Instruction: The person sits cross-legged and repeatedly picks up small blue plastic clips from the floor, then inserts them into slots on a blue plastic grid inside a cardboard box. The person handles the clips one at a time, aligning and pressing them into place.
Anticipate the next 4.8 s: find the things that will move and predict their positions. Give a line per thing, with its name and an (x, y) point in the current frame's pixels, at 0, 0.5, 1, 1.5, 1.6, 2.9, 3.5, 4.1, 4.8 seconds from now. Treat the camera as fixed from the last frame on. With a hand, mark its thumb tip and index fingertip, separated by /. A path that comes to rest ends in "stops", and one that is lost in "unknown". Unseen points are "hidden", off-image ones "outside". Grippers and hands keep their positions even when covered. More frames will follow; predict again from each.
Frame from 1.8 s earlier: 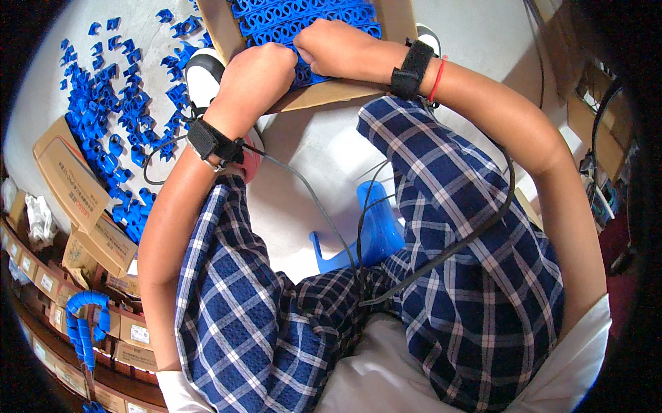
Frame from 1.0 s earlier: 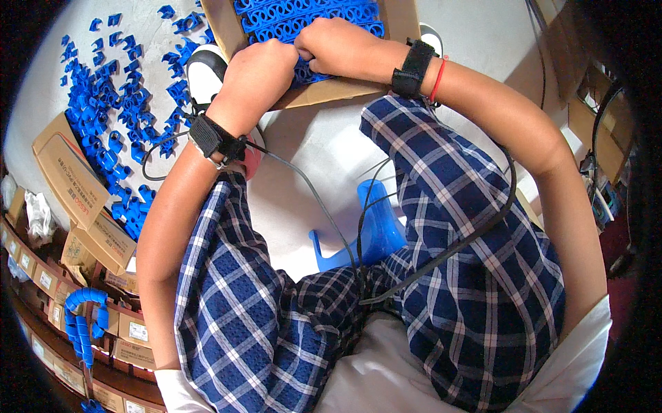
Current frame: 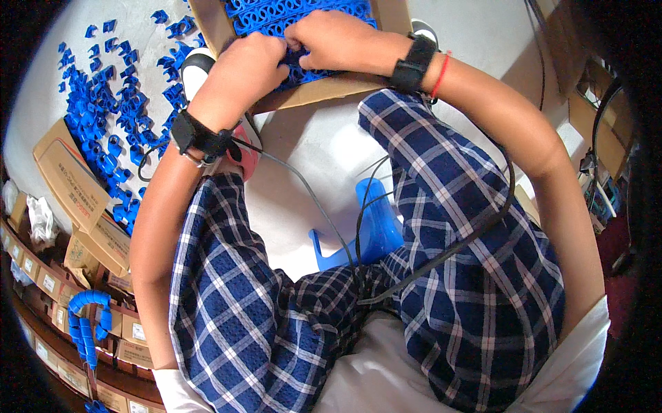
small blue plastic clip: hidden (268, 22) (280, 16) hidden hidden hidden hidden hidden hidden
left hand: (282, 63)/(272, 57) (275, 34)/outside (289, 28)/(283, 4) (301, 53)/(295, 33) (302, 61)/(298, 43) (295, 61)/(295, 61) (302, 61)/(299, 54) (314, 68)/(307, 55) (187, 10)/outside
right hand: (304, 57)/(300, 47) (281, 18)/(274, 2) (295, 16)/(295, 10) (324, 40)/(334, 37) (324, 42)/(333, 39) (329, 52)/(327, 46) (325, 51)/(325, 47) (342, 44)/(342, 39) (334, 42)/(326, 27)

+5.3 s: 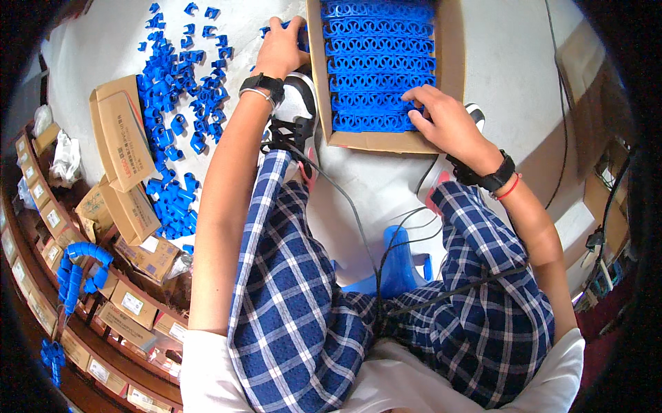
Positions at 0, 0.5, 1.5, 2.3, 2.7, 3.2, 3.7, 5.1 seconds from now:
handful of blue plastic clips: (298, 36) (243, 40) (345, 87) (367, 76) (380, 106) (380, 109) (378, 108) (378, 96)
small blue plastic clip: hidden hidden (364, 59) (408, 78) hidden hidden hidden hidden
left hand: (306, 54)/(302, 21) (233, 27)/(239, 15) (353, 51)/(373, 48) (377, 83)/(378, 78) (386, 117)/(384, 111) (385, 120)/(385, 113) (384, 120)/(383, 113) (388, 110)/(386, 96)
right hand: (413, 114)/(408, 101) (413, 112)/(407, 99) (354, 78)/(365, 70) (406, 85)/(401, 77) (415, 97)/(413, 95) (417, 110)/(410, 102) (408, 112)/(407, 105) (394, 98)/(397, 89)

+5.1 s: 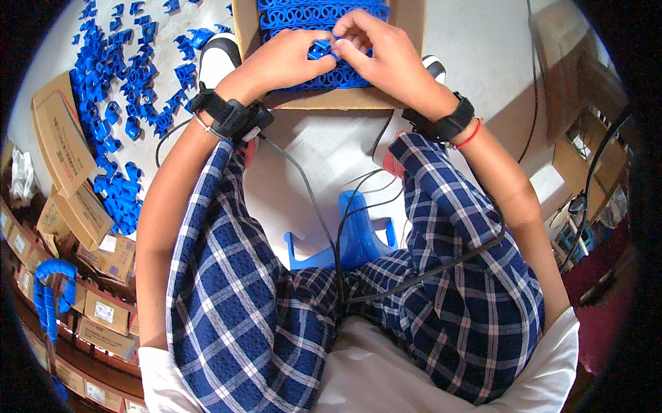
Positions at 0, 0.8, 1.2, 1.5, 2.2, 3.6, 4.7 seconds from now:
left hand: (331, 63)/(329, 49) (335, 70)/(333, 47) (337, 72)/(330, 53) (335, 67)/(331, 59) (339, 58)/(342, 55) (340, 63)/(341, 58) (335, 65)/(342, 62)
right hand: (336, 47)/(339, 39) (341, 46)/(333, 38) (333, 59)/(335, 47) (346, 49)/(339, 34) (376, 56)/(371, 50) (374, 62)/(374, 61) (373, 61)/(372, 60)

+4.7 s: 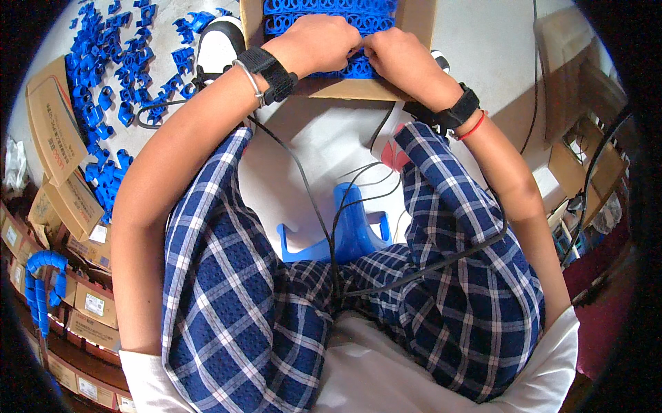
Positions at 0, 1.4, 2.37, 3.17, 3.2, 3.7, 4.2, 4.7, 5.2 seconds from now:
small blue plastic clip: hidden hidden hidden (376, 5) (378, 5) (396, 10) (395, 17) hidden hidden
left hand: (337, 55)/(344, 52) (346, 57)/(350, 47) (340, 59)/(346, 46) outside/(378, 2) outside (390, 6)/(386, 10) (382, 20)/(375, 26) (353, 47)/(350, 45) (356, 53)/(354, 47)
right hand: (375, 52)/(374, 52) (373, 52)/(376, 52) (373, 61)/(372, 55) (374, 20)/outside (371, 22)/outside (390, 23)/outside (399, 27)/(396, 11) (395, 51)/(393, 45) (392, 52)/(393, 50)

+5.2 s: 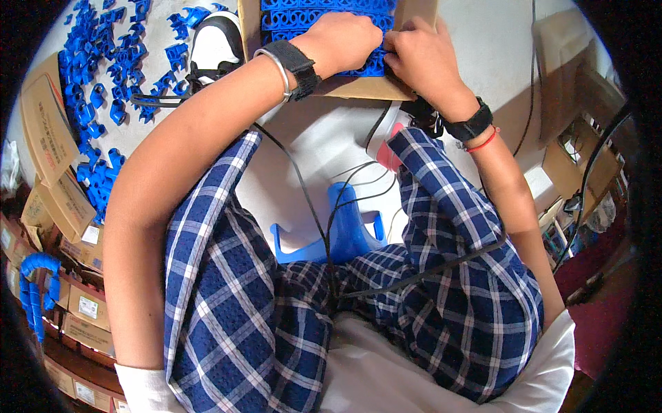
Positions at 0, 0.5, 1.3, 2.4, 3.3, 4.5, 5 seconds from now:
right hand: (393, 52)/(394, 51) (393, 48)/(391, 48) (387, 54)/(391, 56) (381, 55)/(387, 62) (394, 55)/(394, 55) (385, 57)/(393, 61) (380, 56)/(383, 58)

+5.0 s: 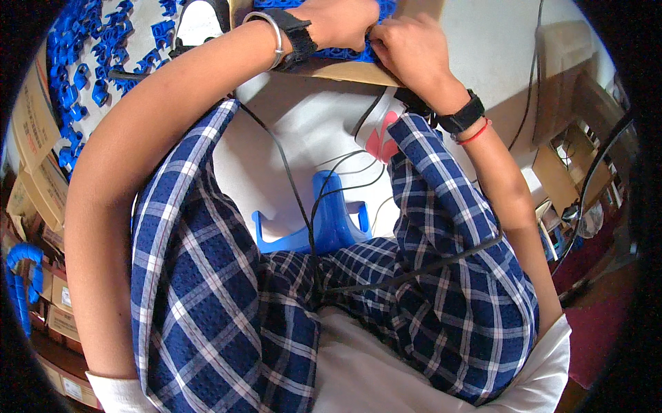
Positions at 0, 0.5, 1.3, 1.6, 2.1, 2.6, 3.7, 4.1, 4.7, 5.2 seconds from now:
handful of blue plastic clips: hidden hidden hidden hidden outside (280, 19) (278, 15) (278, 7) (297, 6) hidden
small blue plastic clip: hidden hidden hidden hidden hidden hidden hidden hidden outside (322, 4)
left hand: (358, 38)/(352, 31) (372, 3)/(355, 5) outside outside outside (313, 3)/(305, 9) (309, 4)/(301, 10) outside outside outside
right hand: (379, 40)/(382, 42) (410, 2)/outside (312, 21)/(306, 5) (315, 38)/(293, 34) (313, 50)/(305, 45) (312, 60)/(312, 58) (333, 47)/(313, 43) outside outside (314, 17)/outside

